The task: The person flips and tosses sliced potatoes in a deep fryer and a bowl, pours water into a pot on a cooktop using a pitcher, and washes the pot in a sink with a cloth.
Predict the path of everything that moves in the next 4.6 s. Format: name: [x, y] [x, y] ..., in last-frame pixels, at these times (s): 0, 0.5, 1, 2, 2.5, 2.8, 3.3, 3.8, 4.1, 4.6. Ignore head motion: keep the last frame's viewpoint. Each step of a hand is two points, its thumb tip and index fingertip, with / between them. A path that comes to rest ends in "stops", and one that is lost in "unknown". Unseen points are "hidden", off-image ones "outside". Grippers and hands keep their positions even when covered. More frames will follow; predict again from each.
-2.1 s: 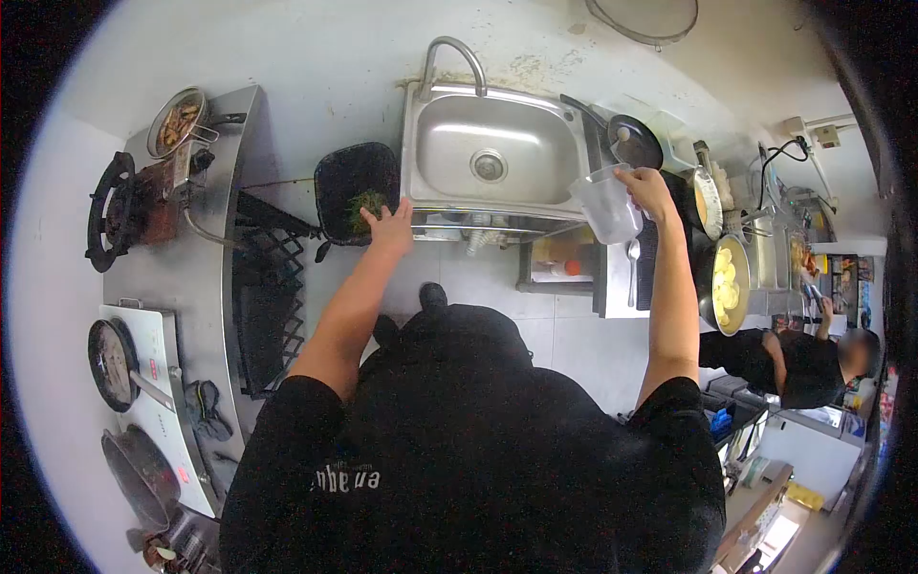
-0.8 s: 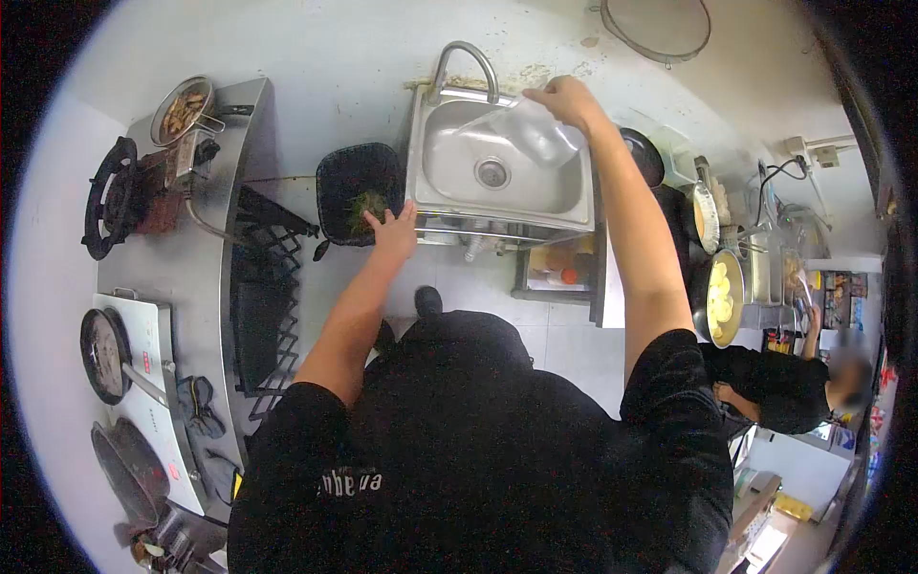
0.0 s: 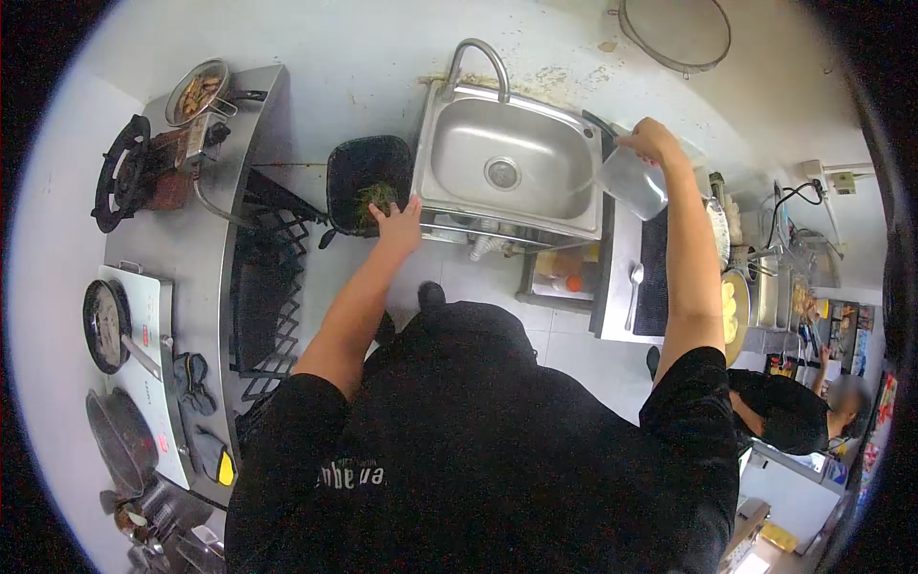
clear plastic pitcher: [631, 181] [620, 174] [142, 238] [104, 445] [120, 477] [105, 470] [86, 327] [556, 137] [568, 175] [547, 155]
left hand: [412, 226]/[415, 202] [413, 243]/[410, 213] [249, 387]/[215, 384] [211, 456]/[198, 453] [210, 456]/[202, 453] [216, 451]/[200, 450] [207, 427]/[183, 429] [352, 264]/[358, 237] [410, 223]/[417, 204] [415, 225]/[419, 206]
right hand: [617, 136]/[642, 148] [603, 142]/[619, 137] [144, 202]/[174, 197] [118, 456]/[117, 449] [112, 477]/[113, 466] [83, 456]/[88, 451] [56, 288]/[73, 274] [591, 107]/[599, 133] [588, 156]/[593, 170] [558, 135]/[563, 144]

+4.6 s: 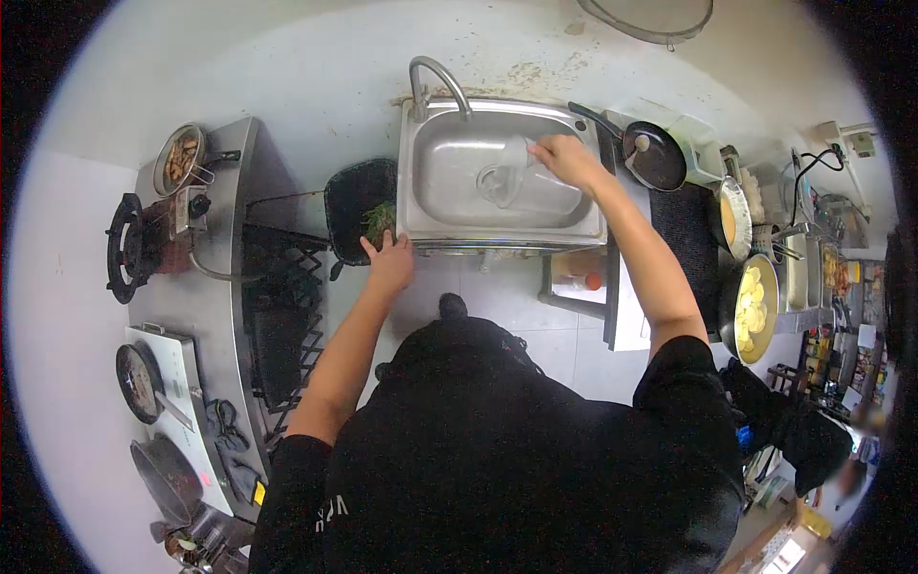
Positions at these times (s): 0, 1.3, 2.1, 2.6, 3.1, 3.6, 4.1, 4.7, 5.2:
clear plastic pitcher: [522, 172] [608, 175] [675, 206] [675, 207] [677, 210] [677, 212] [676, 209] [678, 203] [576, 98]
left hand: [403, 261]/[405, 240] [402, 264]/[403, 242] [403, 263]/[403, 244] [402, 264]/[404, 244] [407, 267]/[402, 244] [406, 267]/[402, 244] [406, 267]/[401, 246] [401, 261]/[401, 247] [391, 292]/[385, 267]
right hand: [530, 148]/[540, 154] [580, 137]/[593, 133] [735, 229]/[711, 241] [732, 244]/[707, 249] [733, 248]/[710, 253] [733, 250]/[708, 252] [733, 249]/[710, 251] [735, 242]/[710, 246] [688, 110]/[667, 128]

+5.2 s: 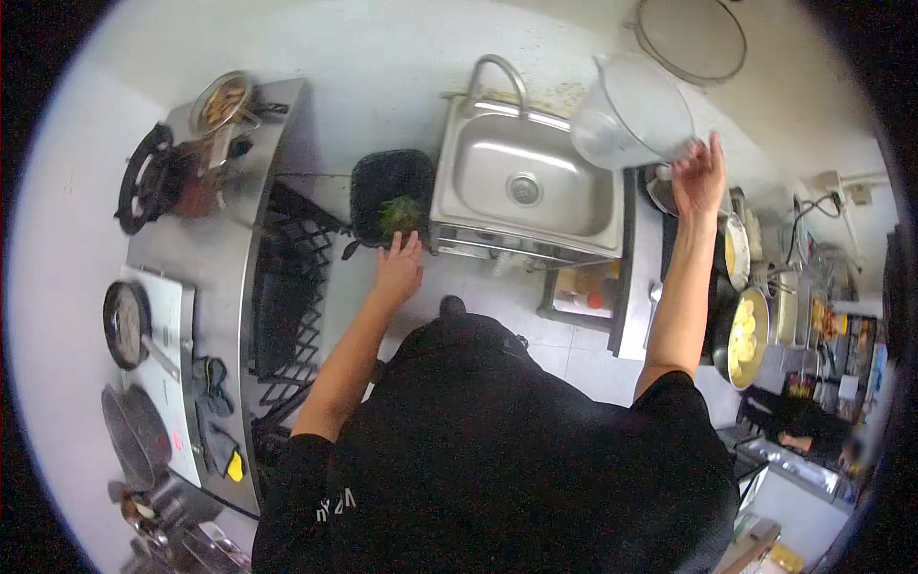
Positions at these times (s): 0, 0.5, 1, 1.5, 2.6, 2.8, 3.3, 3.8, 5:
clear plastic pitcher: [631, 113] [83, 406] [114, 461] [124, 458] [81, 400] [103, 334] [601, 203] [647, 226] [590, 170]
gray and yellow oven mitt: [224, 453] [224, 453] [224, 453] [224, 453] [220, 447] [226, 444] [256, 363] [299, 306] [411, 173]
left hand: [419, 268]/[416, 244] [238, 420]/[220, 413] [230, 455]/[215, 453] [230, 451]/[216, 450] [224, 444]/[205, 441] [223, 438]/[208, 434] [242, 353]/[228, 353] [294, 291]/[273, 284] [421, 161]/[437, 132]
right hand: [717, 137]/[700, 149] [66, 353]/[77, 340] [123, 459]/[120, 454] [135, 454]/[132, 445] [60, 374]/[71, 372] [96, 259]/[123, 250] [613, 169]/[620, 182] [649, 197]/[652, 207] [606, 166]/[598, 184]

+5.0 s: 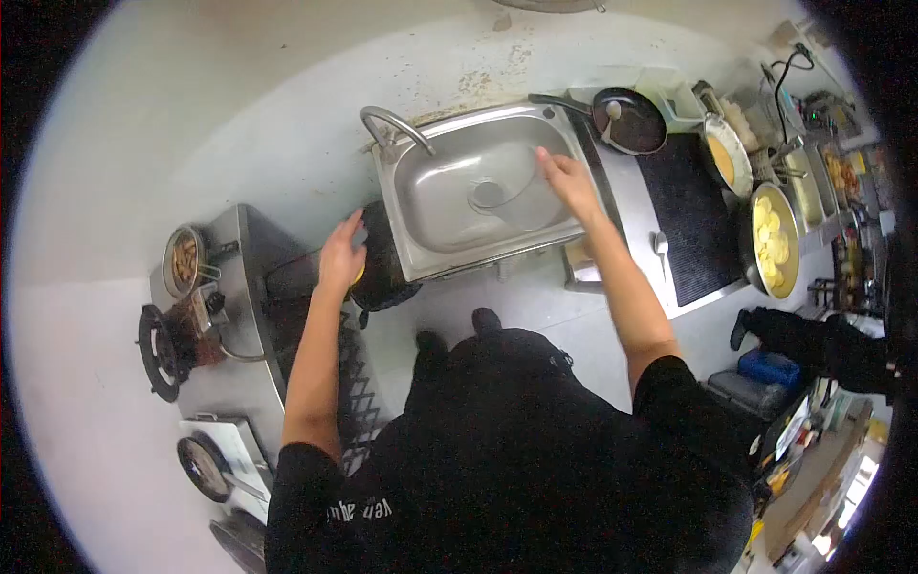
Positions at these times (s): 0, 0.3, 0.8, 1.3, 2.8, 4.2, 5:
clear plastic pitcher: [514, 182] [447, 201] [436, 172] [421, 164] [688, 175] stops
gray and yellow oven mitt: [357, 264] [381, 188] [378, 188] [371, 193] [378, 449] outside outside
gray and yellow oven mitt: [296, 486] [296, 486] [296, 486] [296, 486] [296, 486] [230, 522] [258, 505]
left hand: [360, 248]/[359, 213] [401, 162]/[394, 132] [400, 168]/[403, 129] [396, 173]/[400, 135] [354, 443]/[373, 439] outside outside/[234, 573]
right hand: [538, 155]/[543, 172] [492, 186]/[489, 213] [467, 170]/[470, 193] [452, 163]/[456, 184] [538, 159]/[559, 145] [219, 528]/[222, 521] [234, 530]/[226, 514]

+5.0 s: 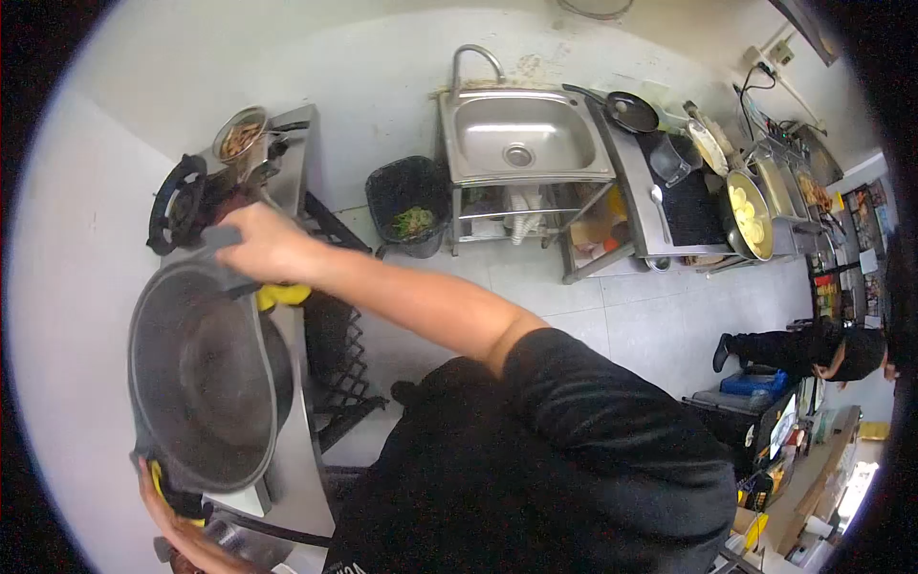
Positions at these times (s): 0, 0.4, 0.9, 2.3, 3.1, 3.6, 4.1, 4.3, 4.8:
large gray two-handled pot: [207, 373] [449, 190] [564, 100] [592, 104] [586, 100] [585, 105] [583, 101] stops
gray and yellow oven mitt: [175, 491] [323, 286] [499, 181] [542, 179] [545, 178] [547, 191] [546, 184] stops
gray and yellow oven mitt: [258, 273] [547, 144] [670, 129] [681, 129] [676, 118] stops
left hand: [139, 460]/[147, 455] [314, 235]/[305, 249] [501, 148]/[498, 159] [544, 154]/[552, 165] [545, 153]/[552, 161] [543, 161]/[539, 176] [542, 159]/[551, 169] [543, 152]/[550, 163] [543, 152]/[547, 161]
right hand: [220, 258]/[220, 245] [529, 117]/[537, 106] [654, 114]/[654, 113] [669, 121]/[669, 124] [664, 111]/[662, 114] [660, 107]/[658, 109] stops

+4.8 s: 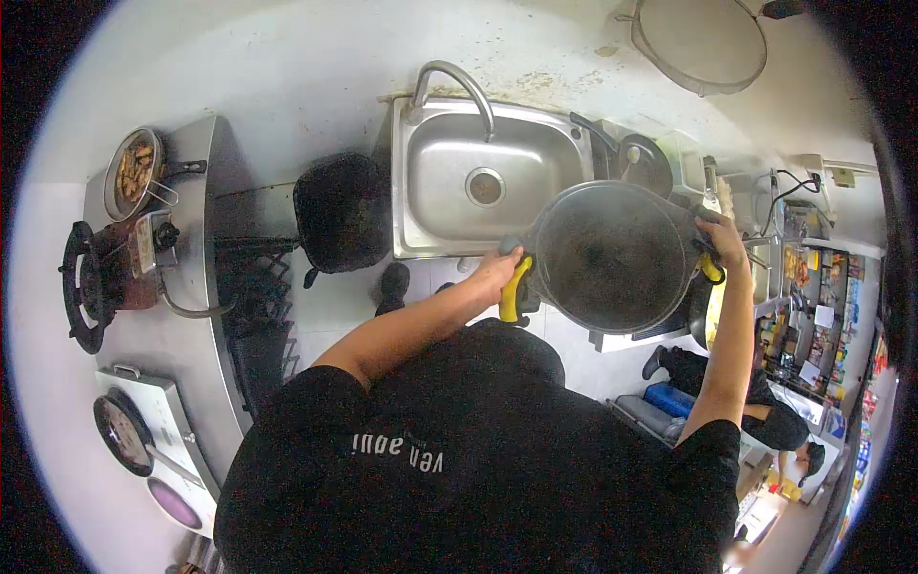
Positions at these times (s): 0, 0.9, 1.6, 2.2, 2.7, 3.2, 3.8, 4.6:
large gray two-handled pot: [614, 257] [595, 251] [441, 207] [398, 192] [401, 195] [408, 201] [384, 217] [387, 219]
gray and yellow oven mitt: [518, 284] [498, 280] [306, 237] [256, 222] [264, 224] [265, 224] [242, 201] [254, 177]
gray and yellow oven mitt: [709, 245] [695, 246] [549, 212] [516, 183] [512, 192] [519, 210] [482, 264] [470, 281]
left hand: [521, 246]/[521, 252] [506, 244]/[509, 258] [322, 191]/[313, 193] [268, 181]/[270, 187] [279, 183]/[265, 193] [276, 176]/[276, 195] [276, 153]/[231, 159] [301, 134]/[259, 131]
right hand: [697, 220]/[692, 213] [688, 219]/[685, 212] [546, 184]/[545, 180] [526, 175]/[533, 169] [521, 176]/[524, 165] [523, 197]/[527, 182] [492, 235]/[488, 231] [485, 250]/[477, 243]

